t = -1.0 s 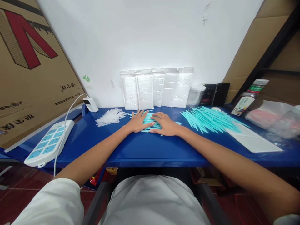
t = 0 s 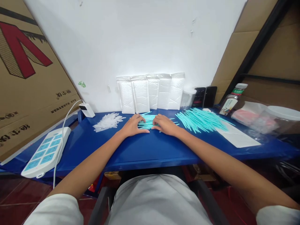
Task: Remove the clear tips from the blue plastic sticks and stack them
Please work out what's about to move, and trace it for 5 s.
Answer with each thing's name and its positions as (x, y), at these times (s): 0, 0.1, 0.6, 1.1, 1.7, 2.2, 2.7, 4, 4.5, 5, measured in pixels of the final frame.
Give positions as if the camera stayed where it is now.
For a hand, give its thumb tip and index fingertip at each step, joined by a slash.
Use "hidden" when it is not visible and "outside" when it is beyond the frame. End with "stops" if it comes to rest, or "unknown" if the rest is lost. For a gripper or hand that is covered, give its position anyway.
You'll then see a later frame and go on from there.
small bunch of blue plastic sticks: hidden (148, 126) (147, 125) (145, 115) (145, 115) (147, 111) (145, 114) (144, 119) (146, 116) (151, 110)
left hand: (149, 132)/(147, 122) (149, 131)/(146, 124) (147, 123)/(146, 124) (142, 113)/(141, 118) (138, 110)/(141, 118) stops
right hand: (152, 128)/(154, 126) (152, 128)/(154, 126) (151, 125)/(152, 126) (149, 116)/(150, 119) (152, 114)/(153, 118) (153, 112)/(154, 117) (150, 114)/(151, 115) (145, 122)/(151, 127) (150, 117)/(154, 123) (154, 112)/(157, 117)

